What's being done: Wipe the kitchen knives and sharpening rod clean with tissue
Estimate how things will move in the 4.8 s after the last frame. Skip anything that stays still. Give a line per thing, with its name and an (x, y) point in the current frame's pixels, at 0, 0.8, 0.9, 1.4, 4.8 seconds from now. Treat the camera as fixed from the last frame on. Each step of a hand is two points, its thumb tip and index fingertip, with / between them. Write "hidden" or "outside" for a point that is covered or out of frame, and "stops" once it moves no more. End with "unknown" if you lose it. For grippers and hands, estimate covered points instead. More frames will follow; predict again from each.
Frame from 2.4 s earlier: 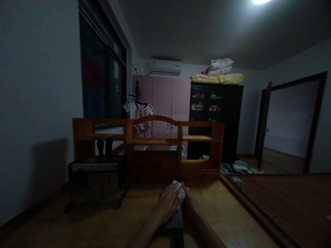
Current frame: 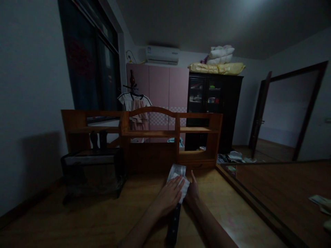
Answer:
white tissue: (181, 187) (178, 183) (180, 184) (175, 181) (176, 183)
left hand: (181, 193)/(186, 181) (178, 190)/(184, 179) (179, 191)/(186, 181) (176, 187)/(179, 175) (183, 193)/(187, 186)

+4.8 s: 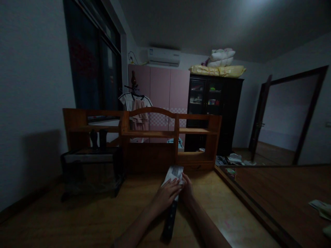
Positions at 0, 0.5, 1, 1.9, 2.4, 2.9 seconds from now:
white tissue: (173, 183) (167, 178) (174, 184) (172, 182) (169, 181) (172, 181)
left hand: (180, 193)/(185, 186) (171, 183)/(174, 177) (181, 194)/(186, 187) (179, 194)/(185, 186) (178, 190)/(182, 182) (178, 193)/(184, 186)

